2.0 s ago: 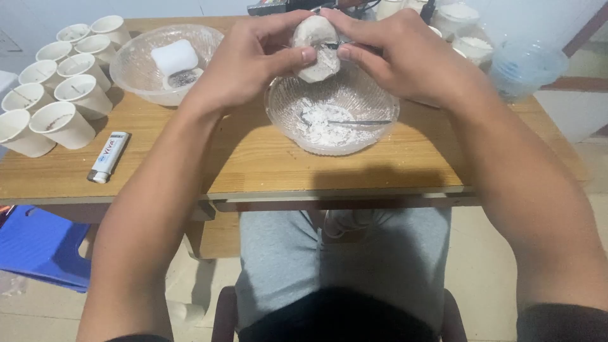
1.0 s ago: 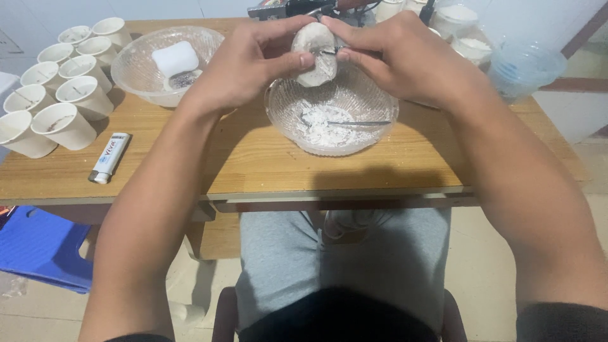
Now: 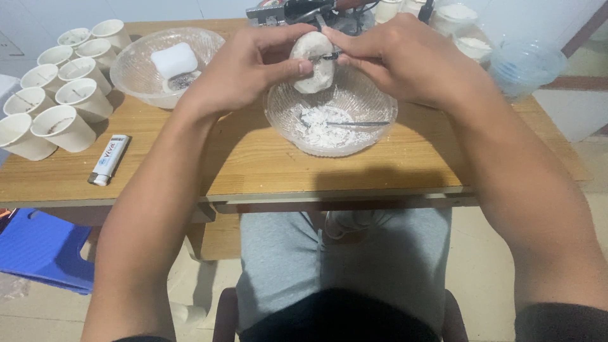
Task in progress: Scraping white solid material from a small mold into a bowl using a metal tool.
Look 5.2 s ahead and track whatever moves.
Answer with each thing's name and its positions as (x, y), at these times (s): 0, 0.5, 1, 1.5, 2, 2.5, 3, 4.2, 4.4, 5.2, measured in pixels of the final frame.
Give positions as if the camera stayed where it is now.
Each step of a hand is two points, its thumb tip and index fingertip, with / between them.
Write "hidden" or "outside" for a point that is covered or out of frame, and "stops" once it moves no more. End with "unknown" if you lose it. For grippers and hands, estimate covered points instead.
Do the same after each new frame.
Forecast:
white hollowed wax block: (313, 62) (314, 63) (314, 55) (318, 46) (307, 45) (313, 53) (317, 52) (313, 53) (313, 52) (319, 52)
small metal scraping blade: (330, 56) (337, 48) (337, 52) (334, 44) (342, 51) (345, 56) (348, 42) (341, 49) stops
left hand: (314, 69)/(325, 35) (312, 70)/(324, 34) (312, 58)/(320, 18) (323, 59)/(315, 15) (303, 63)/(298, 28) (309, 71)/(319, 46) (314, 68)/(327, 27) (312, 68)/(324, 28) (312, 60)/(315, 32) (324, 71)/(328, 20)
right hand: (345, 62)/(322, 35) (344, 53)/(317, 36) (353, 57)/(324, 24) (344, 50)/(321, 15) (346, 52)/(343, 48) (349, 55)/(354, 60) (356, 42)/(329, 21) (348, 48)/(321, 31) (352, 60)/(323, 30) (348, 55)/(326, 27)

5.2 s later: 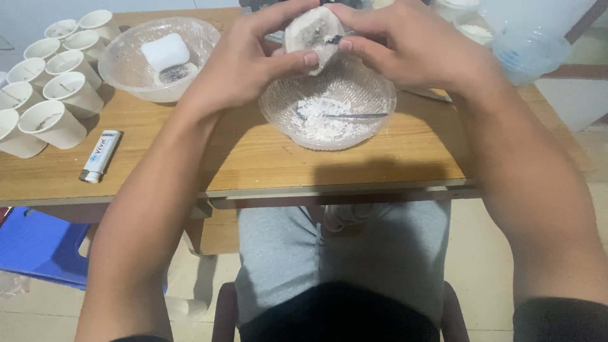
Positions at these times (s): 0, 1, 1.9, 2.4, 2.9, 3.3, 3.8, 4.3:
white hollowed wax block: (313, 40) (322, 39) (317, 12) (322, 31) (308, 42) (317, 36) (317, 41) (312, 35)
small metal scraping blade: (334, 40) (337, 49) (344, 12) (353, 31) (332, 43) (335, 23) (329, 48) (328, 31)
left hand: (319, 61)/(323, 6) (325, 57)/(327, 14) (327, 38)/(326, 9) (324, 46)/(324, 5) (311, 63)/(313, 18) (318, 56)/(319, 1) (317, 67)/(321, 9) (316, 59)/(315, 2)
right hand: (344, 43)/(320, 14) (346, 53)/(324, 3) (351, 16)/(365, 30) (357, 33)/outside (342, 47)/(334, 37) (344, 29)/(328, 17) (337, 53)/(318, 32) (336, 35)/(328, 33)

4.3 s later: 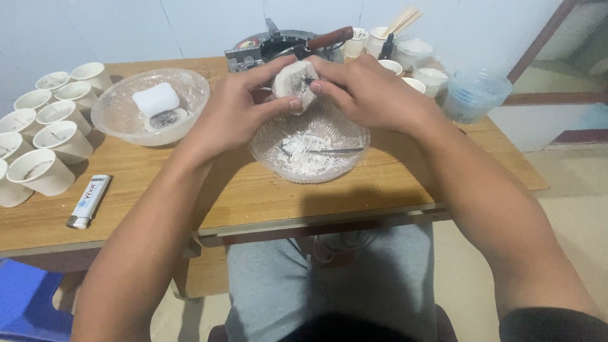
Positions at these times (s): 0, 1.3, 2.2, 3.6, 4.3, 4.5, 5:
left hand: (300, 106)/(296, 59) (303, 91)/(300, 50) (297, 93)/(302, 54) (298, 94)/(295, 51) (296, 86)/(297, 53) stops
right hand: (316, 86)/(309, 83) (315, 90)/(304, 90) (316, 91)/(309, 91) (319, 95)/(297, 64) (322, 83)/(296, 62) (320, 99)/(301, 92) (320, 88)/(296, 58)

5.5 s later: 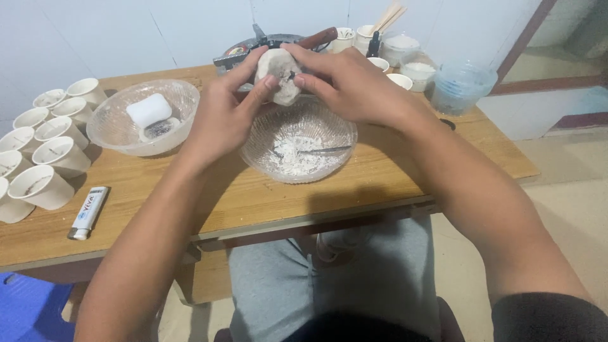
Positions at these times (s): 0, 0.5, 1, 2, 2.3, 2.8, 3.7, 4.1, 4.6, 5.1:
white hollowed wax block: (279, 76) (284, 80) (278, 77) (285, 89) (283, 86) (283, 88) (283, 90) (283, 91) (286, 99) (283, 97)
small metal scraping blade: (292, 76) (296, 83) (292, 77) (302, 79) (302, 98) (300, 92) (299, 85) (296, 91) (296, 82) (295, 100)
left hand: (275, 79)/(269, 48) (279, 91)/(275, 51) (275, 81)/(266, 47) (278, 92)/(279, 55) (274, 89)/(281, 55) (275, 90)/(280, 55) (275, 85)/(276, 67) (281, 89)/(277, 73) (283, 93)/(284, 76) (281, 89)/(276, 74)
right hand: (300, 79)/(279, 46) (303, 84)/(286, 58) (298, 79)/(299, 82) (309, 85)/(287, 71) (309, 104)/(281, 86) (307, 96)/(290, 91) (309, 90)/(280, 56) (306, 93)/(279, 57) (305, 88)/(277, 72) (301, 105)/(279, 72)

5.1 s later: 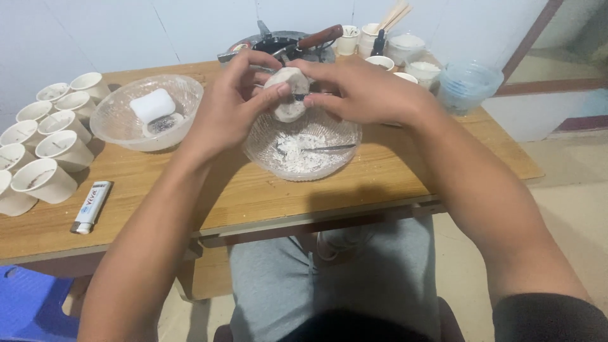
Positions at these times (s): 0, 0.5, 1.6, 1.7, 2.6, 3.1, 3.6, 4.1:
white hollowed wax block: (288, 94) (289, 82) (283, 77) (283, 75) (281, 71) (284, 72) (100, 159) hidden
small metal scraping blade: (299, 97) (300, 83) (301, 65) (300, 64) (296, 84) (296, 83) (136, 151) hidden
left hand: (287, 86)/(282, 71) (292, 101)/(287, 55) (279, 79)/(280, 59) (279, 78)/(279, 57) (277, 75)/(280, 53) (277, 78)/(279, 53) (96, 166)/(103, 140) (125, 132)/(130, 120)
right hand: (305, 103)/(283, 69) (307, 85)/(295, 69) (305, 70)/(292, 83) (304, 69)/(293, 83) (301, 87)/(279, 71) (302, 87)/(282, 68) (131, 158)/(106, 127) (44, 228)/(53, 217)

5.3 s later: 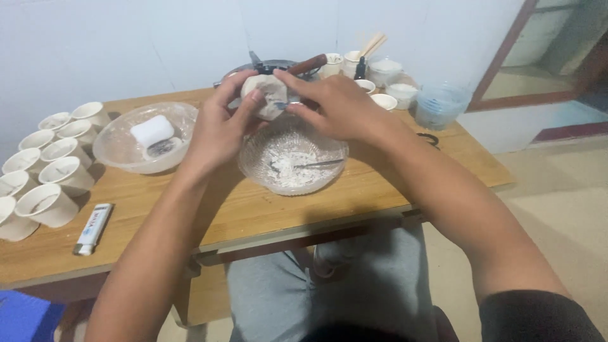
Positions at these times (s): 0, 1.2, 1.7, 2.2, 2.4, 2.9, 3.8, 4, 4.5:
left hand: (259, 92)/(257, 69) (266, 96)/(262, 74) (264, 97)/(260, 76) (266, 96)/(263, 78) (266, 97)/(264, 78) (267, 101)/(266, 82) (265, 99)/(271, 80) (264, 101)/(270, 81) (261, 86)/(266, 67)

